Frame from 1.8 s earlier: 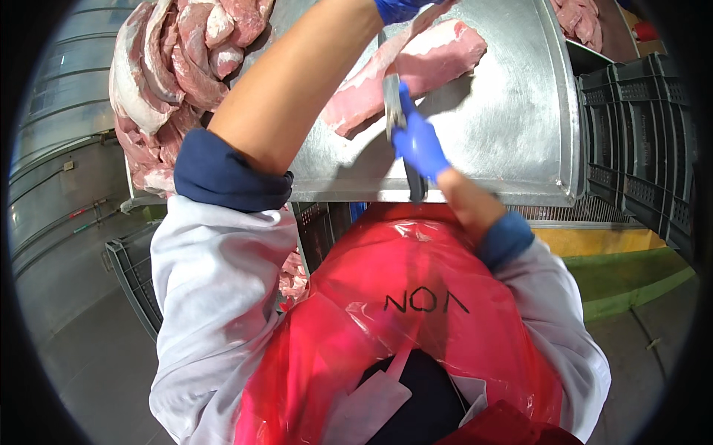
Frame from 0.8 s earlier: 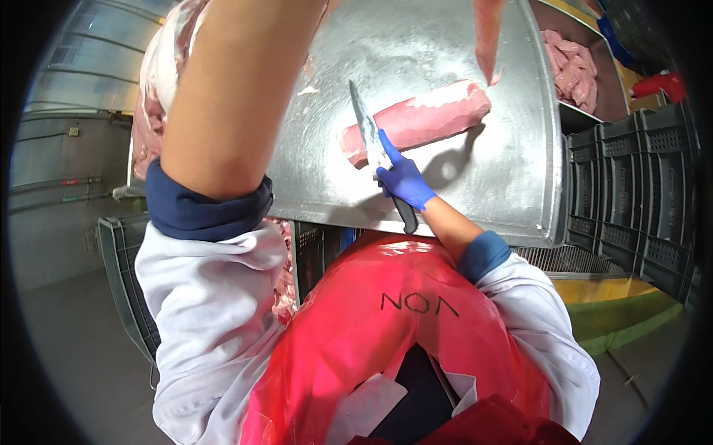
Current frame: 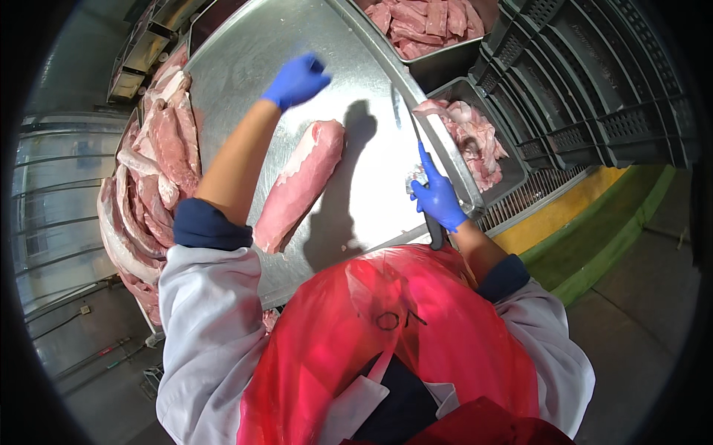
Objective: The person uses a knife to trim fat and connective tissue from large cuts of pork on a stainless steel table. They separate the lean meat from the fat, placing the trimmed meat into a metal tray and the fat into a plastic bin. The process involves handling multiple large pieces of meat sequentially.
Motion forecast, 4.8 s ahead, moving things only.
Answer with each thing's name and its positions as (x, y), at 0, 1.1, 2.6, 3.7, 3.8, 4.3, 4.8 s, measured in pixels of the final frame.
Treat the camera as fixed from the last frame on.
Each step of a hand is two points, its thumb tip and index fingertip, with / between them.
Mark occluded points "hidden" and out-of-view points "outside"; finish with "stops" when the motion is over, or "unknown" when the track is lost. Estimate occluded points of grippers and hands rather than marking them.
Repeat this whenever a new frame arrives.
black-handled butcher knife: (420, 165) (349, 163) (345, 166) (325, 191) (324, 188) (311, 247) (287, 248)
lean pink pork loin: (299, 184) (310, 177) (322, 182) (295, 209) stops
thin pink pork trimming: hidden hidden (313, 144) (299, 158) (295, 160) (240, 202) (179, 274)
left hand: (334, 78)/(325, 69) (296, 183)/(284, 176) (311, 132)/(312, 139) (307, 113)/(308, 120) (298, 112)/(300, 123) (213, 143)/(222, 151) (91, 291)/(92, 287)
right hand: (415, 185)/(423, 144) (351, 165)/(348, 134) (347, 169)/(334, 142) (326, 193)/(318, 165) (319, 192)/(313, 164) (318, 250)/(304, 221) (292, 260)/(270, 239)

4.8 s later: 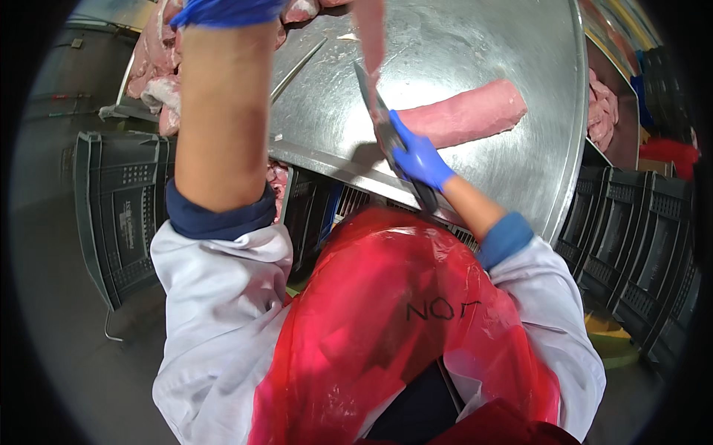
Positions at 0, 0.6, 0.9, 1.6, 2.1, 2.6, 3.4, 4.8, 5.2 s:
black-handled butcher knife: (387, 136) (462, 106) (441, 111) (530, 212) (542, 243) (558, 215) (479, 164) (487, 75) (482, 113)
lean pink pork loin: (457, 117) (457, 117) (436, 111) (482, 106) (457, 102) (627, 72) hidden hidden hidden
thin pink pork trimming: (370, 33) (198, 245) hidden hidden hidden hidden hidden hidden hidden
honing steel: (292, 75) (292, 75) (292, 75) (292, 75) (292, 75) (292, 75) (416, 108) (450, 170) (531, 205)
right hand: (381, 151)/(375, 111) (463, 122)/(466, 87) (451, 151)/(454, 109) (519, 243)/(542, 211) (524, 272)/(546, 252) (538, 243)/(563, 224) (485, 206)/(495, 165) (502, 126)/(492, 125) (492, 155)/(488, 167)

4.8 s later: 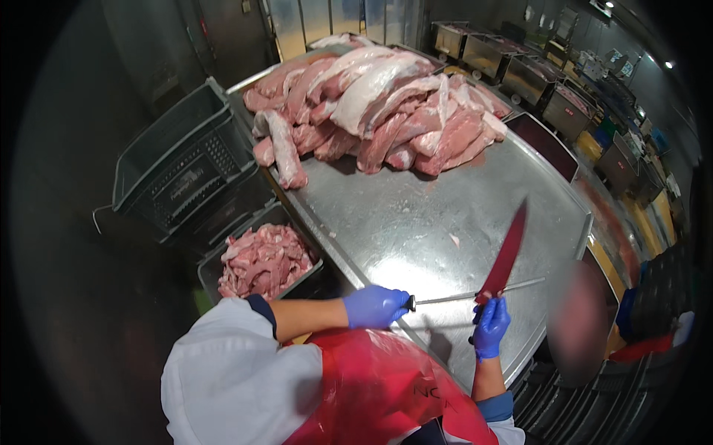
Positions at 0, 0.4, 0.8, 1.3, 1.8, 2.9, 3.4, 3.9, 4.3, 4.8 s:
black-handled butcher knife: (498, 273) (482, 297) (470, 324) (484, 304) (475, 353) (478, 373) (501, 388) (478, 419) (507, 365) (527, 288)
honing steel: (455, 297) (482, 335) (322, 218) hidden hidden (338, 179) stops
large fat-capped pork loin: (371, 89) (371, 89) (371, 89) (382, 86) (387, 78) (417, 221) (444, 251) (474, 234) (484, 261) (482, 281)
left hand: (403, 313)/(404, 304) (418, 333)/(422, 326) (317, 245)/(312, 242) (376, 134)/(357, 107) (374, 97)/(365, 84) (421, 205)/(417, 204) (444, 277)/(469, 264) (499, 233)/(489, 232) (483, 259)/(481, 232) (509, 277)/(522, 262)
right hand: (490, 306)/(485, 305) (474, 325)/(467, 333) (469, 344)/(462, 345) (477, 322)/(471, 324) (467, 361)/(461, 363) (462, 381)/(459, 380) (485, 395)/(484, 394) (469, 420)/(465, 418) (488, 371)/(490, 369) (520, 291)/(535, 290)

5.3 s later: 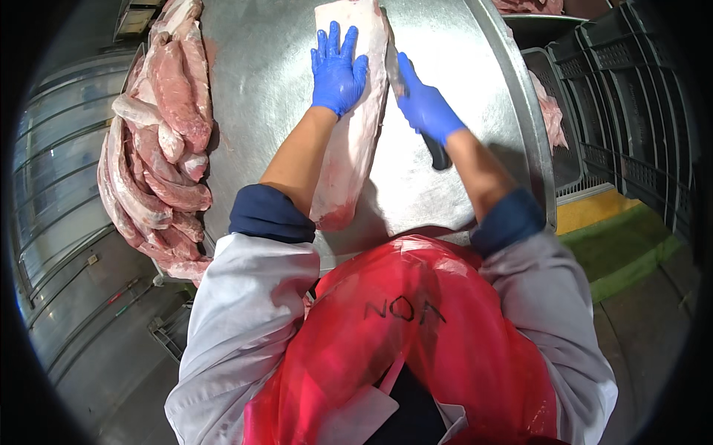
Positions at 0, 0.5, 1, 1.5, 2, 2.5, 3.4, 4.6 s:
black-handled butcher knife: (398, 80) (382, 185) (485, 258) (550, 190) (317, 116) (306, 178) (327, 215) (384, 152)
large fat-capped pork loin: (352, 117) (357, 125) (345, 113) (342, 116) (323, 138) stops
long reddish pork strip: hidden hidden hidden (391, 94) (239, 134) (212, 115) (200, 393) hidden
left hand: (365, 59)/(353, 29) (361, 46)/(348, 24) (356, 81)/(333, 59) (363, 132)/(362, 115) (228, 114)/(236, 108) (203, 119)/(210, 106) (186, 398)/(184, 390) (283, 171)/(273, 157)
right hand: (400, 89)/(401, 51) (386, 196)/(397, 153) (480, 295)/(500, 257) (540, 227)/(563, 183) (321, 130)/(313, 94) (320, 189)/(304, 159) (334, 226)/(309, 202) (387, 164)/(391, 120)

